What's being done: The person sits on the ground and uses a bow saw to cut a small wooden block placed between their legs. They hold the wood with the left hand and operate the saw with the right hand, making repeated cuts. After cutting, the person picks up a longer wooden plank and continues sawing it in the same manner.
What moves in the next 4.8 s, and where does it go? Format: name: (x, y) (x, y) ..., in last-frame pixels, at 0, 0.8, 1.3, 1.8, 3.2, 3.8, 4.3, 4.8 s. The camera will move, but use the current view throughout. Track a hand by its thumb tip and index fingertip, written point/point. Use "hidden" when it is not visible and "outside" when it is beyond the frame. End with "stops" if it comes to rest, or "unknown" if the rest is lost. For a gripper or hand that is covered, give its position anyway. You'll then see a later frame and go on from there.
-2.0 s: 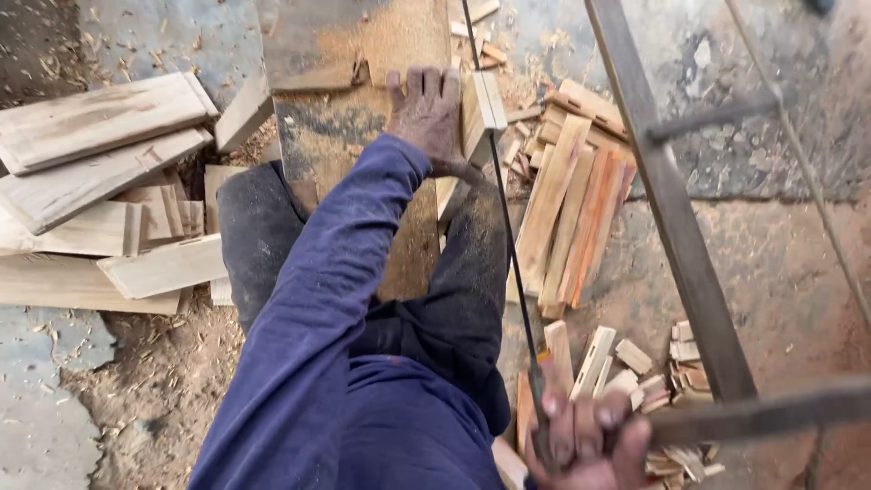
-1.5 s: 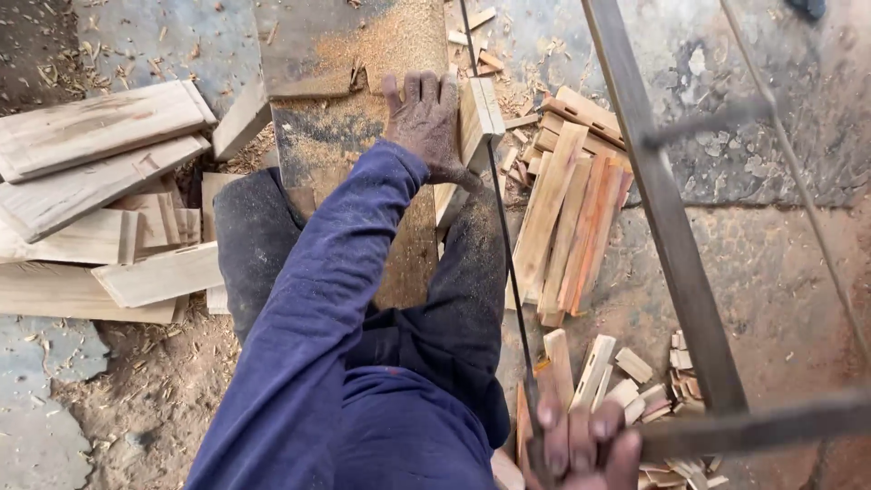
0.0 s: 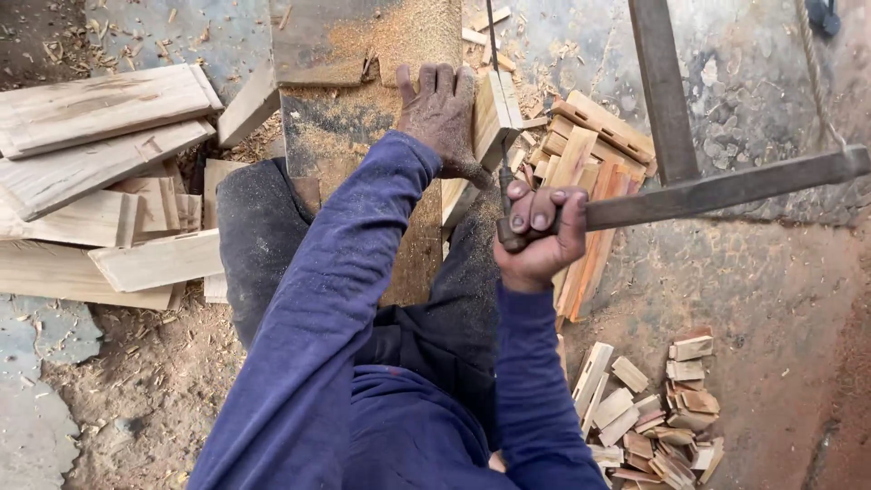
wooden frame bow saw: (657, 61) (639, 64) (599, 18) (605, 20) (648, 66) (664, 199) (637, 63) (651, 119)
long pale wooden plank with mortise slots: (483, 139) (486, 135) (490, 140) (495, 144) (488, 145) (491, 123) (492, 141) (488, 126)
left hand: (485, 194)/(456, 69) (485, 195)/(458, 68) (490, 192)/(459, 74) (480, 163)/(460, 70) (492, 182)/(460, 125) (482, 142)/(469, 117) (496, 176)/(461, 88) (478, 186)/(456, 60)
right hand: (588, 204)/(564, 219) (642, 270)/(612, 300) (620, 145)/(592, 163) (607, 184)/(592, 194) (602, 199)/(570, 211) (619, 447)/(585, 450) (605, 197)/(572, 211) (618, 363)/(582, 368)

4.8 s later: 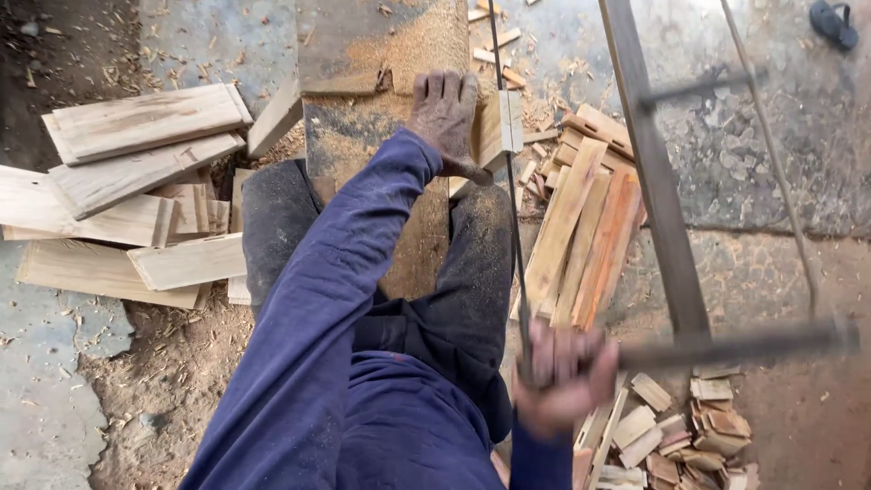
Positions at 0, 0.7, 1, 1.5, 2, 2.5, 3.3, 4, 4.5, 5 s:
wooden frame bow saw: (637, 116) (651, 166) (627, 80) (624, 92) (640, 144) (650, 181) (637, 82) (667, 55) (715, 229) (866, 312)
long pale wooden plank with mortise slots: (493, 139) (496, 145) (489, 142) (490, 145) (490, 143) (493, 141) (490, 147) (504, 179) (515, 262) (547, 270)
left hand: (484, 195)/(462, 80) (481, 186)/(460, 79) (485, 192)/(457, 81) (462, 156)/(455, 79) (480, 192)/(456, 80) (473, 191)/(459, 80) (469, 184)/(457, 91) (503, 214)/(490, 120) (519, 285)/(533, 222) (556, 314)/(575, 238)
right hand: (620, 354)/(584, 361) (620, 411)/(586, 422) (607, 234)/(578, 246) (622, 272)/(588, 294) (597, 374)/(567, 381) (591, 416)/(560, 419) (565, 236)/(544, 242) (569, 258)/(561, 266) (653, 423)/(642, 418) outside

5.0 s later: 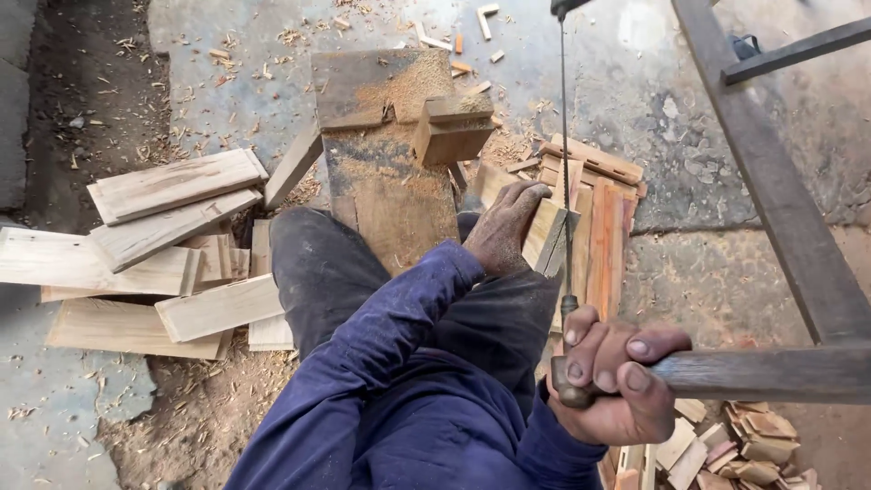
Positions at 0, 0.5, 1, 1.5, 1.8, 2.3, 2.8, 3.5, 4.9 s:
wooden frame bow saw: (735, 116) (682, 110) (843, 183) (690, 198) (592, 243) (553, 263) (563, 255) (559, 255) (550, 255)
long pale wooden plank with mortise slots: (528, 218) (525, 216) (502, 238) (361, 220) (355, 207) (362, 201) (362, 201) (362, 201) (353, 187)
left hand: (545, 266)/(547, 188) (544, 258)/(539, 190) (526, 255)/(508, 200) (227, 208)/(245, 213) (263, 228)/(250, 240) (272, 295)/(252, 294) (293, 353)/(272, 356) (361, 316)/(303, 277) (399, 208)/(383, 182)
right hand: (633, 370)/(631, 355) (599, 348)/(604, 335) (632, 388)/(637, 372) (587, 318)/(597, 316) (532, 334)/(536, 334) (514, 336)/(518, 336) (528, 332)/(532, 332) (525, 329)/(529, 329) (513, 322)/(516, 322)

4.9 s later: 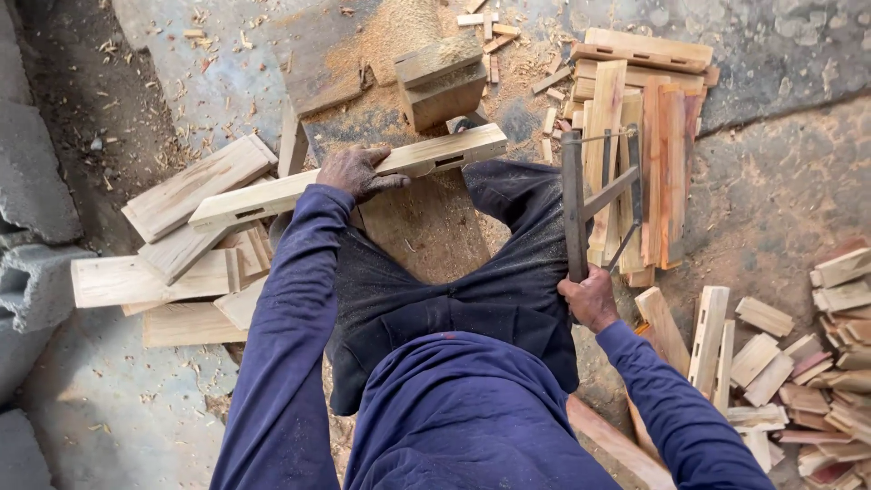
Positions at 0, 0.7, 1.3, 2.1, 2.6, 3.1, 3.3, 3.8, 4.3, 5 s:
wooden frame bow saw: (603, 197) (613, 227) (595, 263) (585, 272) (583, 275) (626, 303) (650, 270) (721, 78) (654, 51) (636, 47)
long pale wooden plank with mortise slots: (348, 178) (337, 188) (300, 196) (316, 158) (314, 153) (303, 149) (312, 151) (325, 132) stops
left hand: (409, 185)/(390, 153) (413, 190)/(378, 139) (390, 208)/(346, 136) (455, 152)/(406, 72) (498, 144)/(488, 40) (463, 130)/(450, 57) (458, 124)/(455, 55) (464, 137)/(455, 60) (439, 125)/(454, 65) (443, 125)/(459, 60)
right hand: (564, 283)/(568, 282) (582, 291)/(591, 292) (568, 318)/(580, 321) (555, 329)/(561, 331) (551, 330)/(559, 334) (584, 360)/(588, 366) (606, 355)/(609, 366) (673, 316)/(684, 314) (591, 226)/(601, 220) (597, 230)/(595, 231)

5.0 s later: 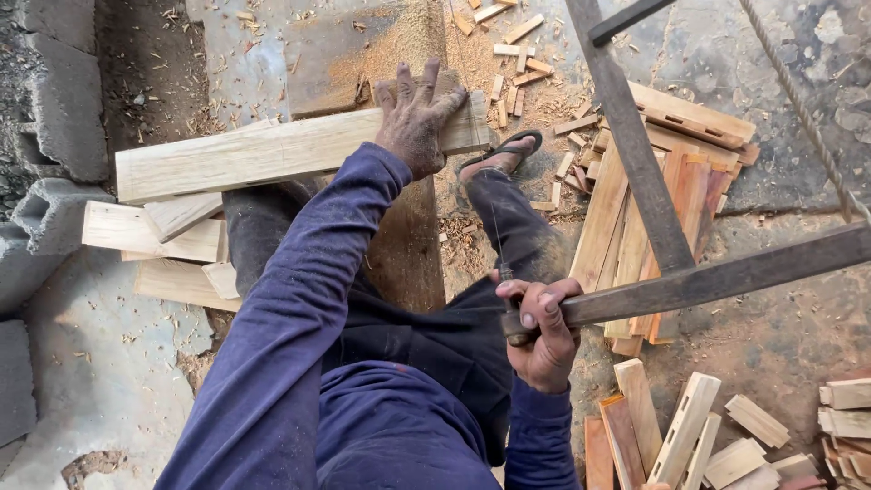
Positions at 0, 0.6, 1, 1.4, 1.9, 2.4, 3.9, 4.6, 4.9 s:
wooden frame bow saw: (619, 109) (635, 129) (622, 131) (623, 181) (612, 80) (608, 107) (596, 76) (597, 93) (607, 125)
left hand: (441, 154)/(463, 90) (442, 148)/(464, 83) (439, 148)/(462, 83) (443, 157)/(462, 89) (448, 156)/(463, 88) (437, 149)/(446, 77) (439, 144)/(442, 92) (438, 136)/(443, 92) (438, 136)/(443, 92)
right hand: (548, 301)/(551, 301) (544, 281)/(554, 293) (533, 319)/(544, 325) (545, 426)/(557, 426) (514, 198)/(526, 210) (520, 260)/(533, 276) (507, 196)/(521, 209) (518, 240)/(528, 256) (532, 313)/(545, 325)

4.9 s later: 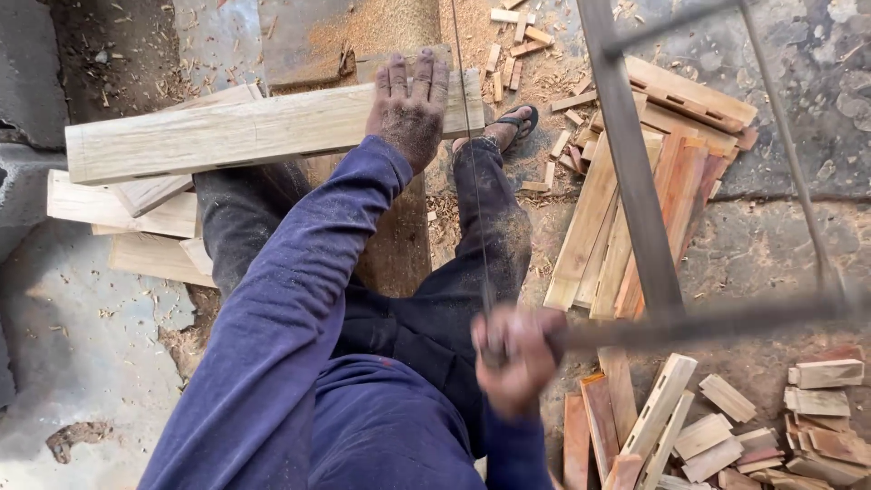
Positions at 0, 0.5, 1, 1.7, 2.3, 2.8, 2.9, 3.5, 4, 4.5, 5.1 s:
wooden frame bow saw: (619, 116) (621, 76) (617, 52) (618, 35) (627, 78) (620, 45) (629, 85) (620, 58) (620, 47) (628, 53) (620, 142)
right hand: (523, 319)/(535, 332) (515, 230)/(525, 248) (509, 198)/(521, 214) (499, 171)/(517, 180) (517, 244)/(531, 263) (507, 183)/(526, 196) (516, 247)/(532, 265) (508, 204)/(526, 217) (507, 196)/(524, 211) (511, 211)/(525, 231) (530, 398)/(548, 405)

